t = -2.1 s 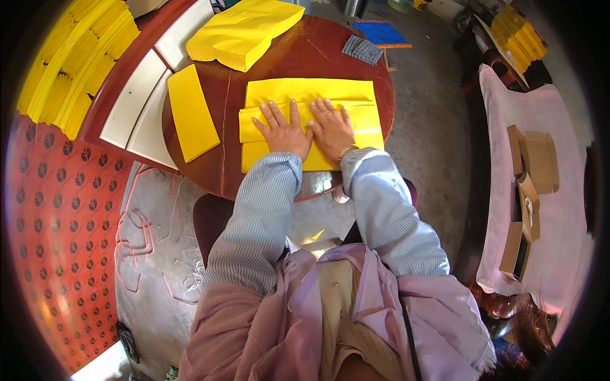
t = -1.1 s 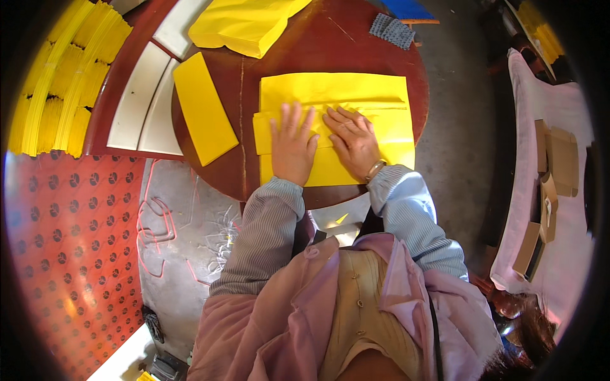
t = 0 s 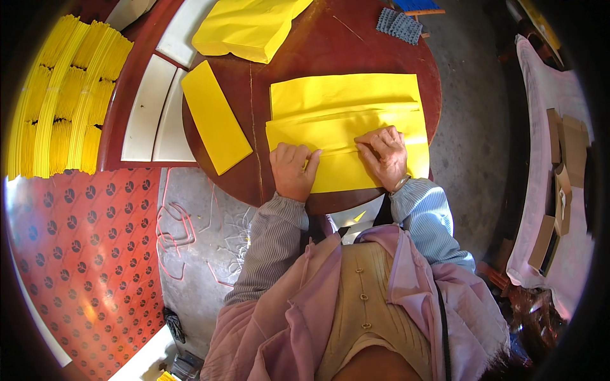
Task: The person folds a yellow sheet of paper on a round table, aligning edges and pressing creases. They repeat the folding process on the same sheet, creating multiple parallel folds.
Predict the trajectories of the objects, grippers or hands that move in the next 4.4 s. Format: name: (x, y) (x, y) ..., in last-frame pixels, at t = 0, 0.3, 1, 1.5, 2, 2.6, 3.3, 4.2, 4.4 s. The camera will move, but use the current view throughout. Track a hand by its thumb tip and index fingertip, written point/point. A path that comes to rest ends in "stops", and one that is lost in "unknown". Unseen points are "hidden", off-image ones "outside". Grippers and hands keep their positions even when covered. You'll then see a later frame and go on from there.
left hand: (317, 154)/(310, 157) (313, 155)/(313, 151) (315, 154)/(319, 140) (322, 152)/(324, 140) (315, 153)/(315, 145) (320, 152)/(330, 140) (312, 167)/(311, 160) (333, 156)/(320, 148) (334, 158)/(325, 151)
right hand: (360, 147)/(361, 141) (369, 144)/(368, 138) (382, 145)/(381, 140) (348, 151)/(341, 140) (386, 145)/(388, 139) (376, 145)/(370, 134) (396, 148)/(400, 143) (376, 149)/(373, 142) (357, 151)/(352, 139)

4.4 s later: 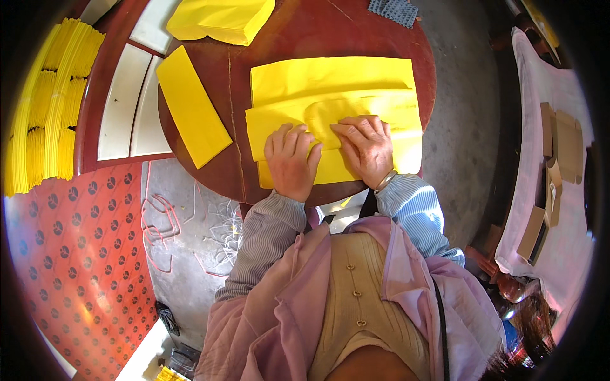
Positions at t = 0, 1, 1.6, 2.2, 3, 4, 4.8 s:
left hand: (320, 146)/(311, 139) (316, 151)/(329, 134) (295, 166)/(302, 153) (302, 151)/(299, 139) (295, 161)/(292, 155) (333, 128)/(319, 93) (341, 134)/(333, 99)
right hand: (346, 139)/(340, 127) (397, 131)/(395, 122) (369, 149)/(369, 140) (402, 134)/(403, 124) (353, 144)/(347, 134) (354, 144)/(353, 129) (402, 140)/(406, 122)

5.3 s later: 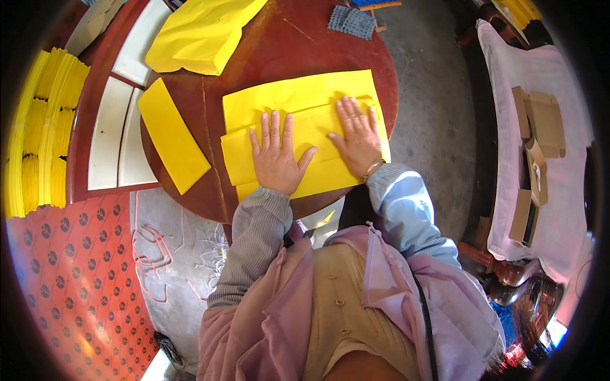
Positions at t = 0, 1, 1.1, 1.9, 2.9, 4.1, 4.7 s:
folded yellow paper sheet: (305, 136) (301, 134) (303, 135) (315, 176) (179, 129) (175, 131) (174, 130)
left hand: (311, 149)/(287, 115) (304, 175)/(293, 162) (307, 176)/(301, 163) (290, 166)/(282, 152) (165, 129)/(165, 130) (170, 142)/(156, 137) (182, 147)/(166, 142)
right hand: (328, 133)/(339, 103) (354, 101)/(355, 94) (353, 101)/(353, 93) (356, 176)/(348, 170) (203, 134)/(210, 132) (197, 131)/(206, 130) (199, 130)/(205, 129)

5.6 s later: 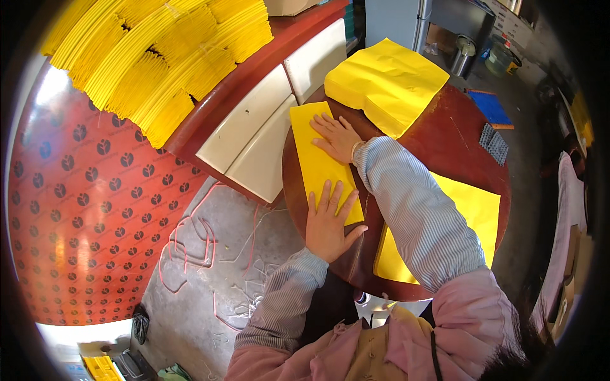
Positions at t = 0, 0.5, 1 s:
left hand: (363, 226)/(355, 192) (360, 237)/(354, 205) unknown
right hand: (314, 142)/(312, 122) (374, 221)/(366, 213) (404, 324)/(401, 336)

